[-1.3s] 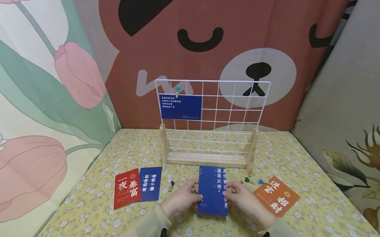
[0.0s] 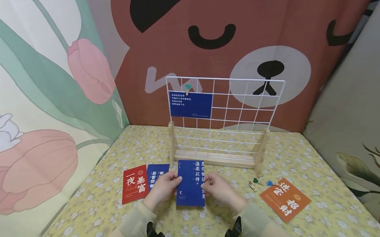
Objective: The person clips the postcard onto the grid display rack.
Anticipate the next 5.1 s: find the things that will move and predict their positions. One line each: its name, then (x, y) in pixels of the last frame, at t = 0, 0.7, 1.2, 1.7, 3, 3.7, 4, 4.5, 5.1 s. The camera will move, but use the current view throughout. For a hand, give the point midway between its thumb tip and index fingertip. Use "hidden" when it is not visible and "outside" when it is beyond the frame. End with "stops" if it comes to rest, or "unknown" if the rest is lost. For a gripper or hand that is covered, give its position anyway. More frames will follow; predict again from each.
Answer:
blue postcard with crescent moon and vertical text: (191, 183) (171, 204) (154, 197) (156, 195) (181, 170) (190, 148) (192, 145) (190, 143) (190, 142)
wooden clip with dark blue heart: hidden hidden (179, 181) (176, 185) (206, 155) (203, 133) (198, 130) (194, 127) (190, 127)
left hand: (183, 179) (166, 197) (147, 192) (149, 190) (173, 167) (183, 146) (184, 143) (183, 141) (182, 140)
right hand: (204, 186) (200, 184) (183, 178) (181, 183) (209, 152) (206, 131) (201, 127) (195, 125) (191, 124)

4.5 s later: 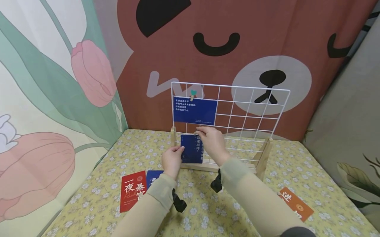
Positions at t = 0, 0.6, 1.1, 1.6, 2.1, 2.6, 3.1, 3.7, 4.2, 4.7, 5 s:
blue postcard with two rows of large text: (154, 178) (154, 178) (154, 178) (154, 178) (154, 178) (154, 178) (154, 178) (154, 178) (154, 178) (154, 178) (171, 194)
left hand: (185, 147) (184, 145) (183, 145) (182, 145) (182, 151) (184, 156) (190, 163) (189, 175) (185, 186) (165, 182) (158, 181)
right hand: (197, 130) (194, 130) (193, 130) (192, 130) (192, 130) (194, 140) (194, 155) (196, 169) (197, 180) (192, 184) (191, 184)

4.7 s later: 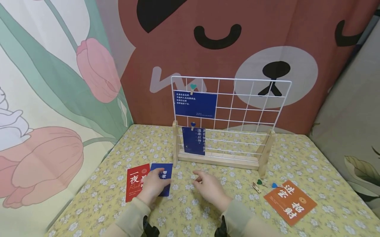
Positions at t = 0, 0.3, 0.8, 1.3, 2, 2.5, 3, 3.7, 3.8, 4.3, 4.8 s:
blue postcard with two rows of large text: (161, 179) (161, 180) (165, 183) (177, 191) (200, 197) (209, 199) (210, 199) stops
wooden clip with red heart: (256, 188) (256, 188) (256, 188) (256, 188) (255, 187) (255, 187) (252, 186) (248, 184) stops
left hand: (168, 175) (161, 173) (164, 176) (180, 182) (204, 189) (216, 193) (203, 190) (195, 196) (194, 196) (196, 191) (196, 190)
right hand: (194, 177) (193, 177) (195, 175) (201, 174) (242, 178) (255, 186) (252, 187) (246, 188) stops

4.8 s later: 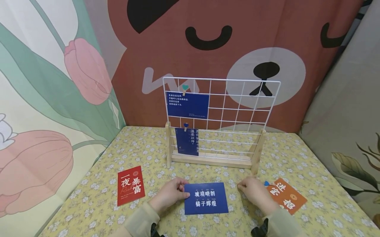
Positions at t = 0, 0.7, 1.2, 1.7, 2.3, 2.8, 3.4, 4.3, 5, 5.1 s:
blue postcard with two rows of large text: (205, 198) (206, 199) (205, 199) (206, 199) (207, 196) (208, 175) (221, 144) (230, 116) (231, 111) (231, 110)
wooden clip with red heart: (241, 186) (242, 188) (240, 186) (242, 186) (243, 186) (247, 173) (252, 142) (244, 111) (241, 97) (240, 96)
left hand: (190, 191) (191, 192) (191, 192) (191, 192) (190, 189) (191, 170) (203, 139) (213, 111) (214, 104) (214, 103)
right hand: (239, 189) (240, 193) (240, 186) (241, 186) (242, 188) (247, 174) (255, 141) (248, 109) (245, 94) (244, 93)

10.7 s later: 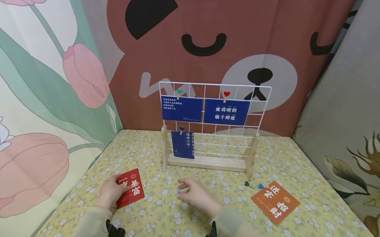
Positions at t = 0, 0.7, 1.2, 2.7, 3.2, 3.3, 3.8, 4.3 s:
red postcard with white characters: (129, 188) (143, 193) (164, 195) (192, 197) (191, 197) (191, 196) (191, 196) (191, 193)
wooden clip with dark green heart: (248, 184) (248, 184) (248, 184) (247, 183) (244, 180) (242, 180) (228, 182) (226, 179)
left hand: (126, 181) (142, 187) (165, 188) (190, 188) (185, 183) (185, 183) (185, 183) (185, 177)
right hand: (178, 189) (173, 190) (186, 189) (246, 186) (242, 183) (240, 182) (229, 182) (227, 179)

